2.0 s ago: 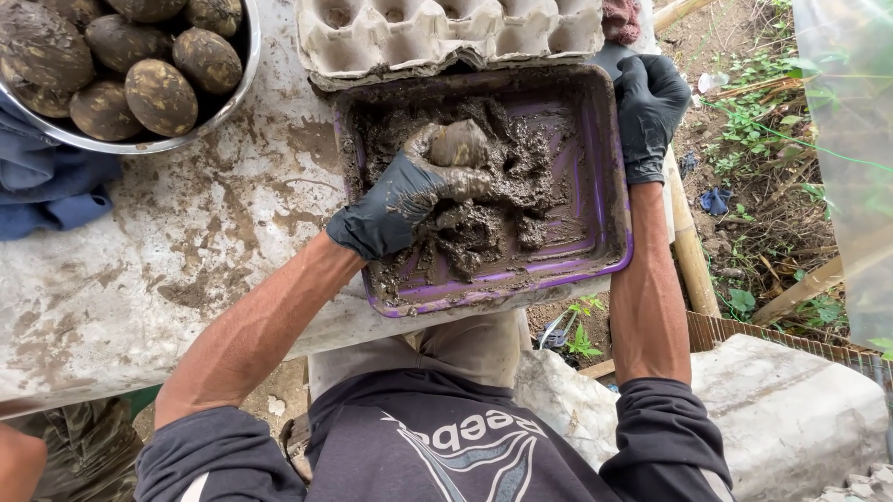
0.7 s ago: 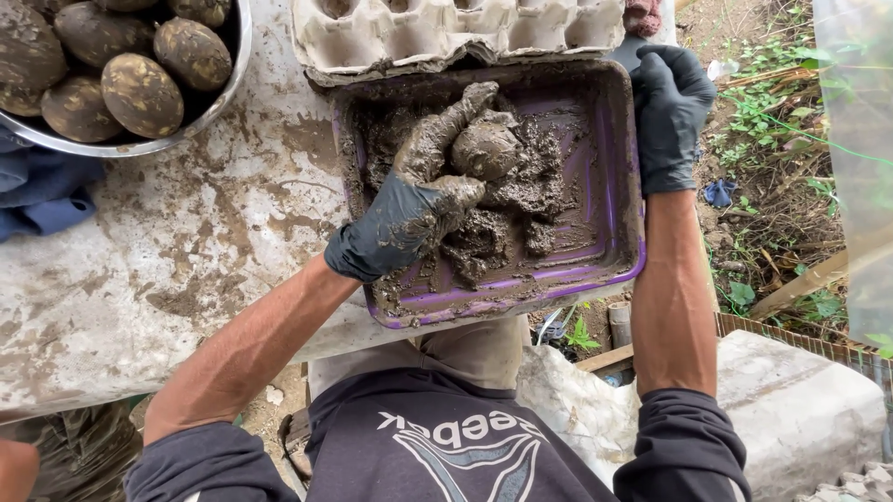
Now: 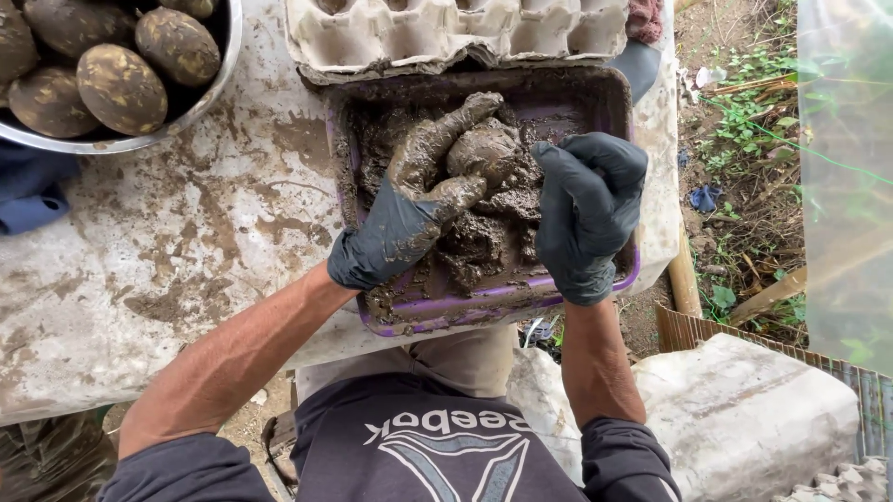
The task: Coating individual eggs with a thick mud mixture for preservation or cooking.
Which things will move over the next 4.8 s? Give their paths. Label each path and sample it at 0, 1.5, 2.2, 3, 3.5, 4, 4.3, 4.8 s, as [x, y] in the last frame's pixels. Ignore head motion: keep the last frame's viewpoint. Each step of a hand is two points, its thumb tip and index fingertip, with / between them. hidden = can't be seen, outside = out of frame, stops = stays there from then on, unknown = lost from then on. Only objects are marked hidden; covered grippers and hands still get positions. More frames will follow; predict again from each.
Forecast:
left hand: [485, 176]/[487, 98] [490, 174]/[491, 107] [476, 171]/[479, 104] [460, 179]/[447, 145] [473, 175]/[479, 109] [468, 147]/[490, 98] [463, 148]/[489, 100] [468, 150]/[496, 113]
right hand: [552, 154]/[543, 154] [528, 167]/[525, 155] [720, 185]/[712, 191] [548, 230]/[538, 198] [435, 298]/[390, 268] [541, 140]/[549, 129] [494, 164]/[522, 141] [758, 161]/[721, 166]

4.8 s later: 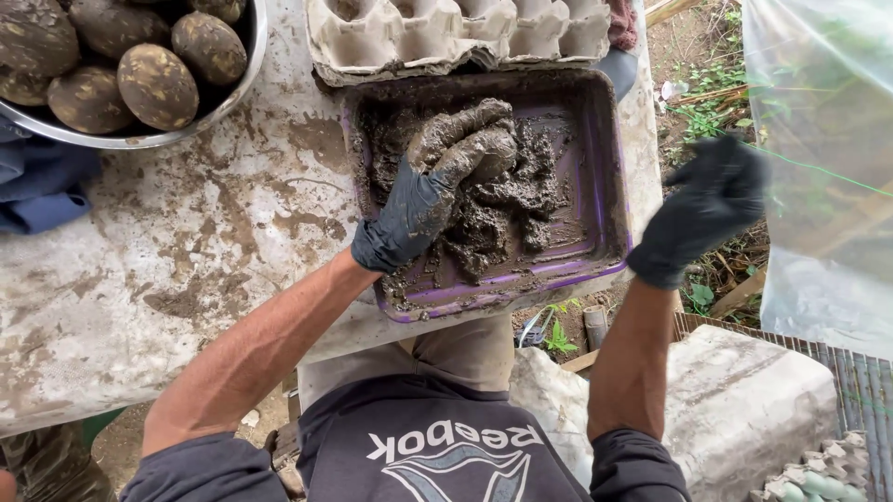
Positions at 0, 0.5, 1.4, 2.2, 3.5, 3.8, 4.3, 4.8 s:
mud-coated egg: [488, 151] [483, 144] [485, 156] [488, 148] [495, 158] [496, 165] [508, 228] [505, 230]
left hand: [476, 139]/[498, 107] [484, 169]/[472, 113] [495, 162]/[487, 122] [485, 131]/[485, 102] [496, 178]/[501, 134] [500, 161]/[507, 133] [521, 234]/[546, 205] [521, 233]/[543, 208]
right hand: [732, 144]/[699, 151] [665, 144]/[669, 136] [667, 140]/[648, 166] [664, 143]/[645, 166] [663, 145]/[642, 166] [665, 140]/[653, 152] [472, 69]/[431, 51] [428, 55]/[390, 56]

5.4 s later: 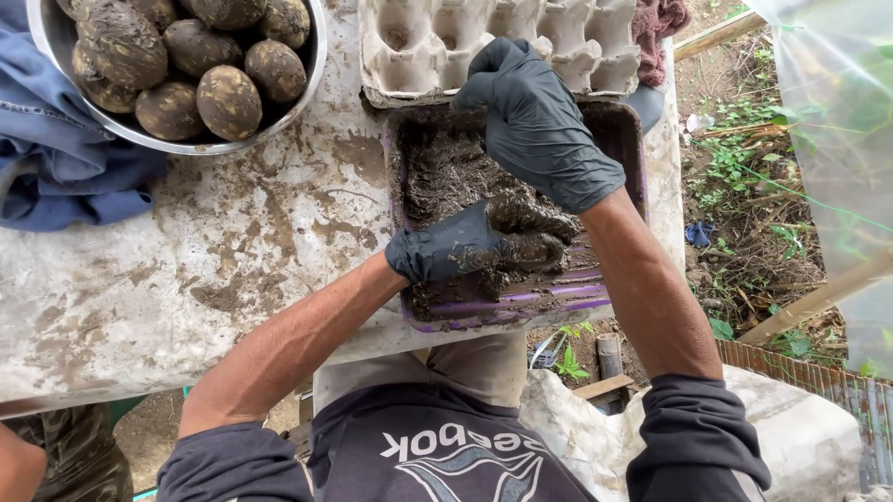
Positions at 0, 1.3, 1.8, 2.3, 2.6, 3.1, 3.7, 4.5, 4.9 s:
mud-coated egg: [533, 248] [496, 170] [521, 187] [507, 186] [522, 189] [509, 186] [518, 198] [496, 189] [491, 198]
left hand: [550, 245]/[569, 224] [525, 158]/[517, 162] [531, 174]/[546, 163] [520, 180]/[530, 155] [531, 173]/[542, 146] [536, 170]/[542, 154] [526, 168]/[530, 168] [517, 179]/[514, 177] [500, 162]/[511, 167]
right hand: [490, 104]/[456, 106] [669, 168]/[681, 158] stops

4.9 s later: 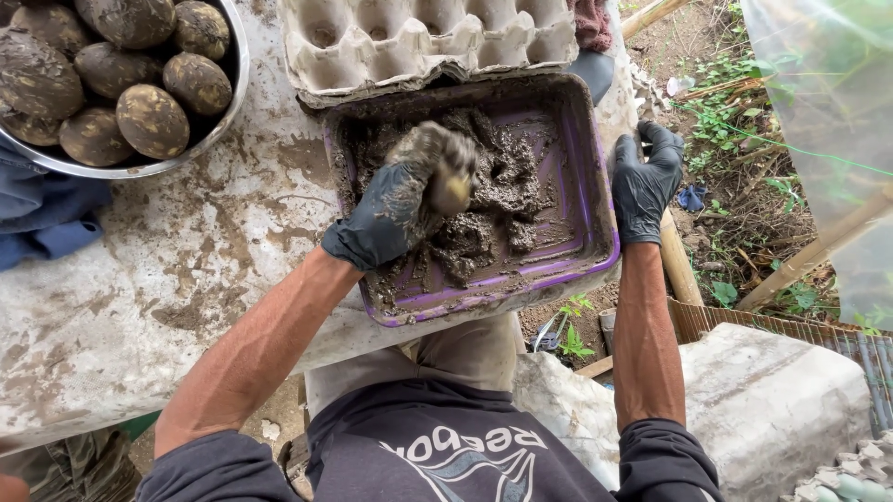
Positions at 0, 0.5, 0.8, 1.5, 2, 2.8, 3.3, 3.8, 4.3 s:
mud-coated egg: [449, 187] [453, 190] [460, 183] [454, 182] [459, 181] [452, 173] [450, 204] [465, 173] [447, 188]
left hand: [453, 150]/[466, 154] [477, 184]/[487, 172] [471, 181]/[476, 165] [487, 180]/[479, 153] [442, 159]/[462, 144] [446, 149]/[463, 127] [426, 138]/[451, 129] [488, 185]/[486, 180] [491, 188]/[470, 157]

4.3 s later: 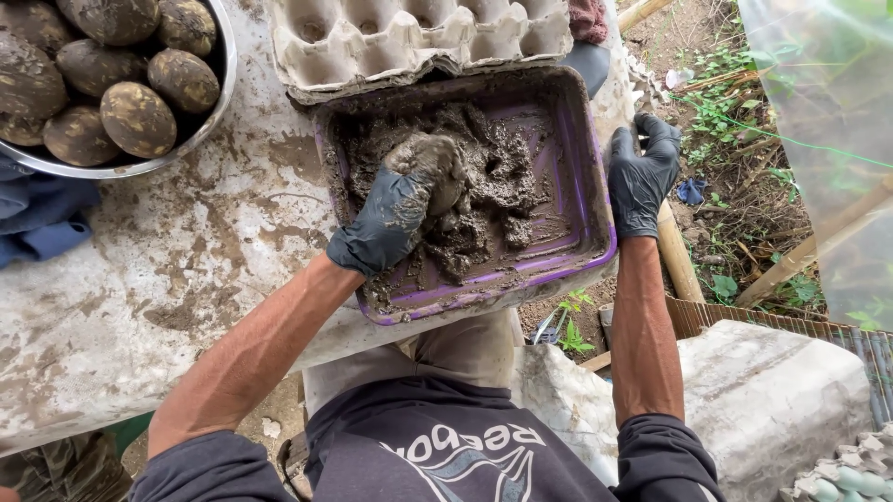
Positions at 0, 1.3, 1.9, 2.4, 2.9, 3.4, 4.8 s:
mud-coated egg: [441, 184] [442, 169] [441, 157] [440, 169] [432, 195] [450, 179] [443, 181]
left hand: [485, 184]/[464, 152] [461, 175]/[469, 148] [452, 167]/[461, 144] [458, 169]/[467, 147] [453, 160]/[461, 141] [491, 195]/[473, 148] [451, 165]/[461, 150]

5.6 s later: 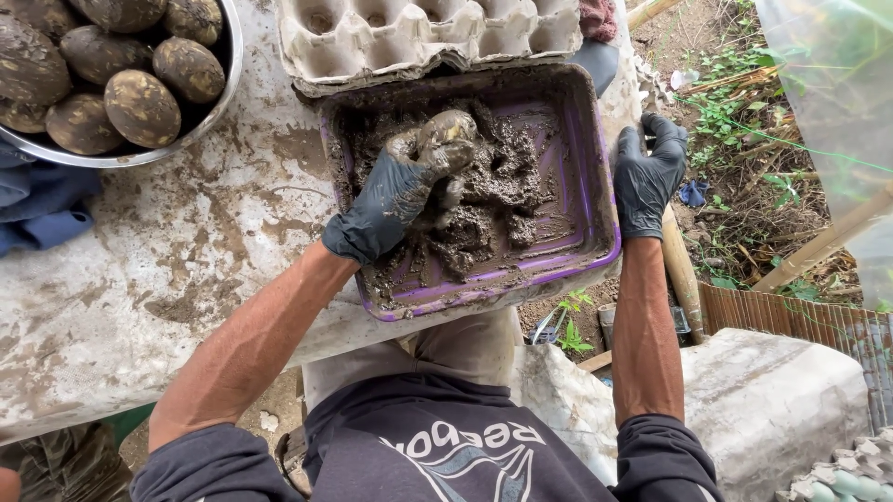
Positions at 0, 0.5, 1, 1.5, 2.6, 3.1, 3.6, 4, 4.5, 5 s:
mud-coated egg: [448, 135] [440, 128] [458, 156] [448, 158] [467, 179] [463, 168] [453, 196] [466, 179] [474, 167] [473, 181]
left hand: [472, 168]/[464, 134] [465, 162]/[436, 79] [471, 128]/[477, 129] [444, 123]/[469, 132] [455, 164]/[474, 149] [506, 179]/[484, 116] [481, 160]/[484, 134] [450, 149]/[475, 142] [479, 165]/[482, 132] [512, 183]/[497, 142]

